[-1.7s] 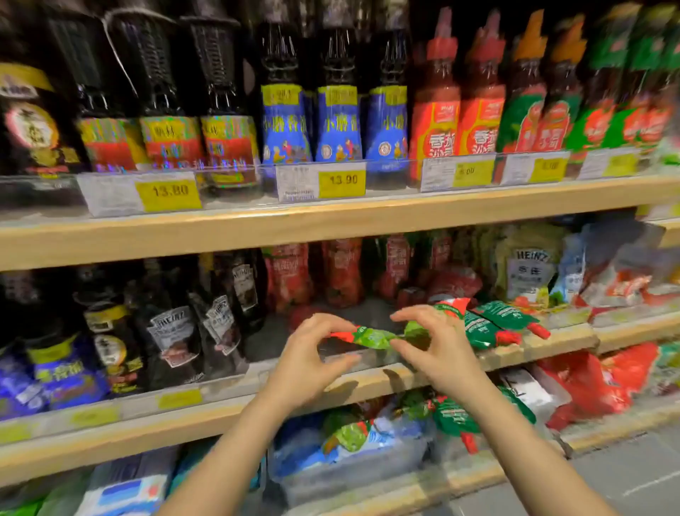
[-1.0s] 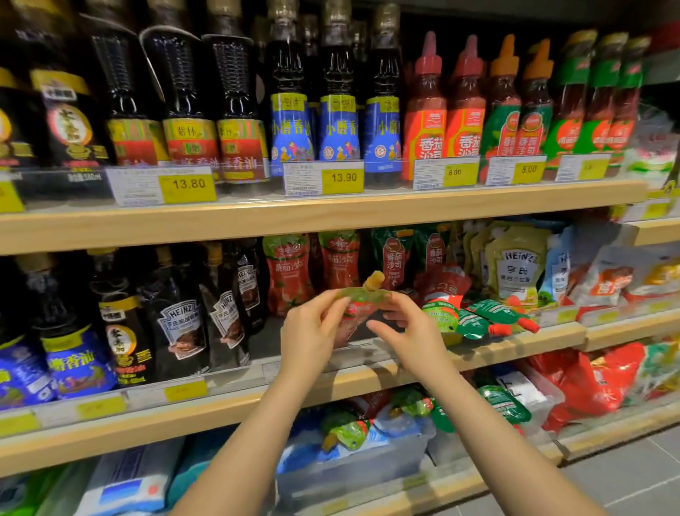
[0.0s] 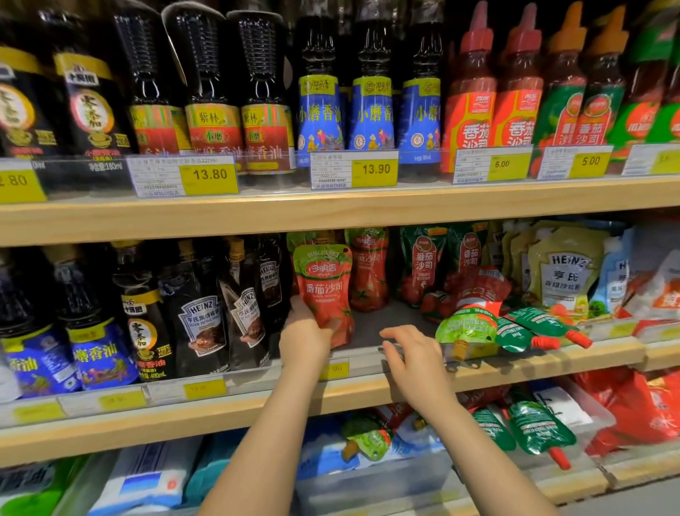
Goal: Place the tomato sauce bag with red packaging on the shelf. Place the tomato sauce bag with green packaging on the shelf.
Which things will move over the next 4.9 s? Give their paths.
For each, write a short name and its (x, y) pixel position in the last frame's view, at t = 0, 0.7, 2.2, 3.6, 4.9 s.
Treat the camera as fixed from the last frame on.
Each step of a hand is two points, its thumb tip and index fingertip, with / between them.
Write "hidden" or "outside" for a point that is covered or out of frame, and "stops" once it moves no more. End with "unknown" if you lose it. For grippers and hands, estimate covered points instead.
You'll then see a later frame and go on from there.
red tomato sauce pouch: (472, 315) (467, 315) (397, 299) (380, 273) (378, 282)
left hand: (336, 319)/(302, 303) (422, 348)/(412, 300) (339, 322)/(304, 309) (301, 382)/(295, 353) (520, 354)/(509, 312)
right hand: (386, 340)/(379, 331) (478, 351)/(457, 323) (393, 325)/(417, 304) (334, 313)/(358, 315) (543, 347)/(528, 312)

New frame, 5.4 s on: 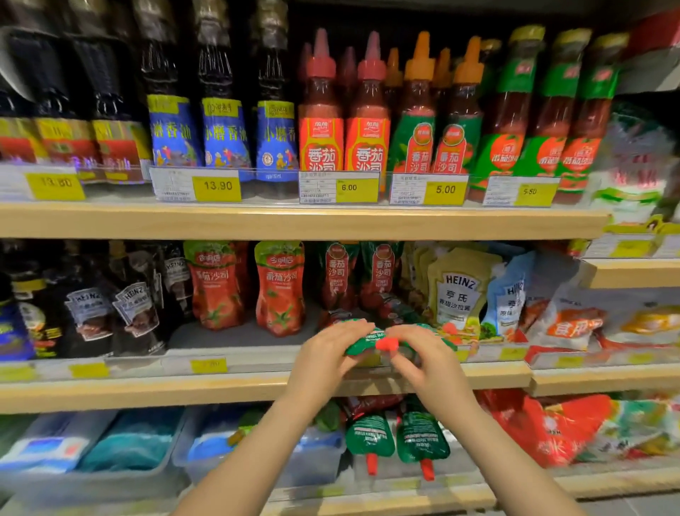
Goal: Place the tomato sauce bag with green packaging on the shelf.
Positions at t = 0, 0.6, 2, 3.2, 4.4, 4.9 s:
green tomato sauce pouch: (367, 340) (353, 302) (342, 277) (336, 287) stops
green tomato sauce pouch: (427, 332) (427, 332) (427, 332) (401, 303) (397, 296) (393, 286)
left hand: (364, 352)/(372, 321) (348, 309)/(336, 295) (360, 309)/(314, 287) (400, 301)/(390, 302) (296, 358)/(281, 365) (296, 360)/(283, 366)
right hand: (386, 350)/(380, 339) (370, 303)/(370, 289) (460, 356)/(453, 334) (422, 292)/(445, 260) (383, 316)/(405, 316) (388, 306)/(409, 292)

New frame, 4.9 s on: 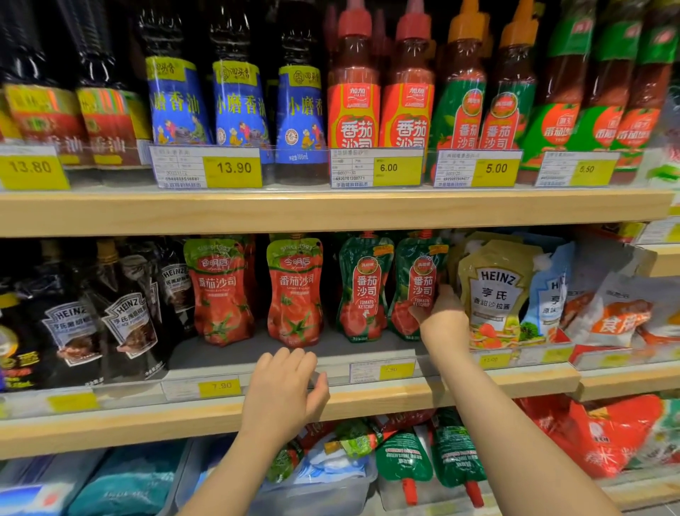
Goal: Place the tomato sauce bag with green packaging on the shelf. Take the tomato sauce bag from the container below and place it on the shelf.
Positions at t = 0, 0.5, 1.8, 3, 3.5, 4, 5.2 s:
green tomato sauce pouch: (419, 285) (418, 278) (451, 304) stops
green tomato sauce pouch: (458, 452) (458, 452) (458, 452) (484, 468) (486, 459) (492, 339) (437, 308)
left hand: (321, 375)/(307, 382) (300, 329)/(267, 308) outside/(432, 477) (489, 486)/(484, 465) (494, 515)/(481, 465) (375, 387)/(346, 364) (379, 502)/(387, 455)
right hand: (416, 307)/(438, 291) (366, 312)/(392, 287) (496, 493)/(502, 487) (543, 452)/(541, 449) (501, 433)/(495, 416) (477, 344)/(493, 324) (444, 439)/(457, 428)

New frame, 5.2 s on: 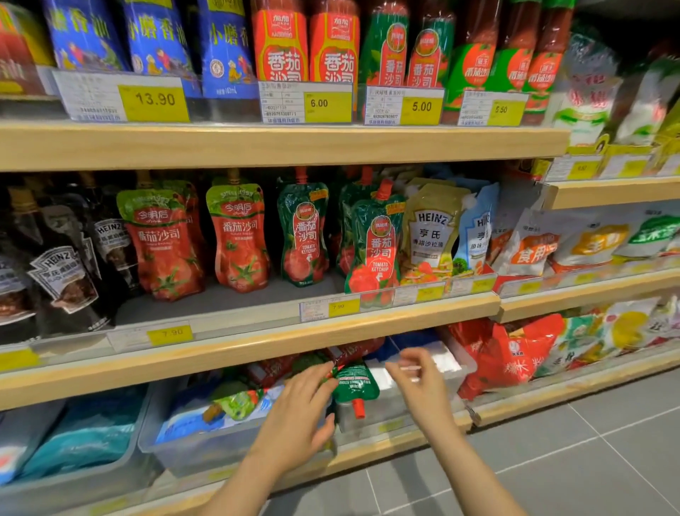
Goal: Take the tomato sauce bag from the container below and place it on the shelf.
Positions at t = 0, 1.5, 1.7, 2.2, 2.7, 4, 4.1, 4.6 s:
green tomato sauce pouch: (354, 382) (381, 382) (367, 358) (321, 251) (316, 249) stops
red tomato sauce pouch: (348, 353) (348, 353) (348, 353) (348, 353) (348, 353) (324, 379) (333, 379) (313, 385)
left hand: (332, 421)/(338, 382) (391, 401)/(379, 364) (375, 379)/(362, 346) (319, 269)/(304, 239) (326, 276)/(303, 261) (316, 423)/(311, 367) (328, 414)/(321, 360) (318, 414)/(314, 386)
right hand: (387, 362)/(398, 353) (386, 337)/(383, 333) (393, 313)/(388, 297) (402, 297)/(405, 273) (402, 303)/(407, 276) (330, 416)/(315, 398) (335, 404)/(320, 385) (317, 367)/(322, 331)

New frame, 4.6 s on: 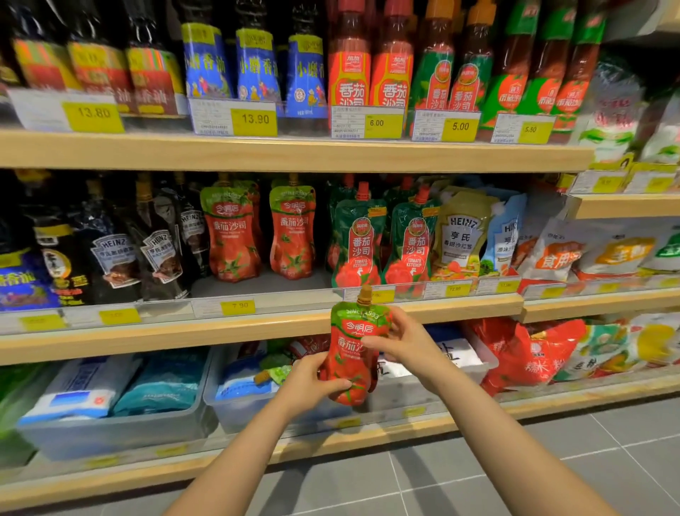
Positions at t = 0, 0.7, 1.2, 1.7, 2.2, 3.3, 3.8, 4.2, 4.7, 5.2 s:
red tomato sauce pouch: (355, 352) (300, 240) (298, 252) (299, 250) (299, 250) (299, 250) (299, 250) (299, 250) (295, 249) (292, 248)
red tomato sauce pouch: (290, 360) (290, 360) (290, 360) (290, 360) (304, 357) (259, 293) (236, 254) (236, 247) (235, 245) (227, 245)
left hand: (354, 381)/(351, 358) (248, 305)/(238, 308) (245, 303)/(236, 305) (270, 376)/(264, 358) (288, 383)/(277, 383) (270, 319)/(258, 302) (243, 276)/(227, 268) (263, 273)/(206, 254) (256, 273)/(209, 253) (257, 271)/(199, 252)
right hand: (359, 337)/(364, 309) (294, 255)/(299, 235) (294, 265)/(304, 248) (338, 312)/(338, 289) (328, 390)/(324, 361) (326, 289)/(318, 280) (338, 297)/(332, 284) (310, 281)/(328, 257) (286, 269)/(313, 255) (289, 269)/(323, 245)

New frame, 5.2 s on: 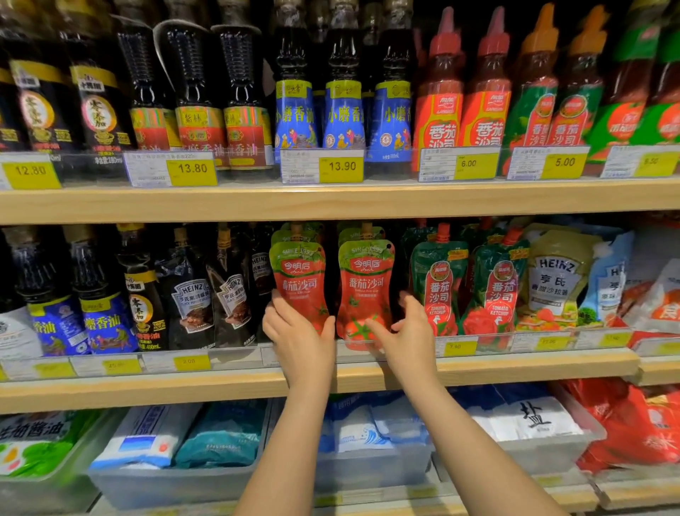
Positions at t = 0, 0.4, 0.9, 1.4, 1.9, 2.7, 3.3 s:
green tomato sauce pouch: (438, 286) (440, 283) (429, 277) (427, 276) (424, 279) (432, 281) (429, 281)
left hand: (331, 316)/(274, 296) (453, 314)/(421, 304) (433, 305)/(403, 291) (445, 308)/(400, 283) (441, 310)/(401, 294) (394, 308)/(347, 292) (390, 299)/(334, 281)
right hand: (366, 316)/(399, 290) (480, 308)/(534, 283) (481, 304)/(510, 298) (477, 301)/(508, 299) (473, 300)/(505, 298) (421, 306)/(461, 288) (415, 306)/(456, 289)

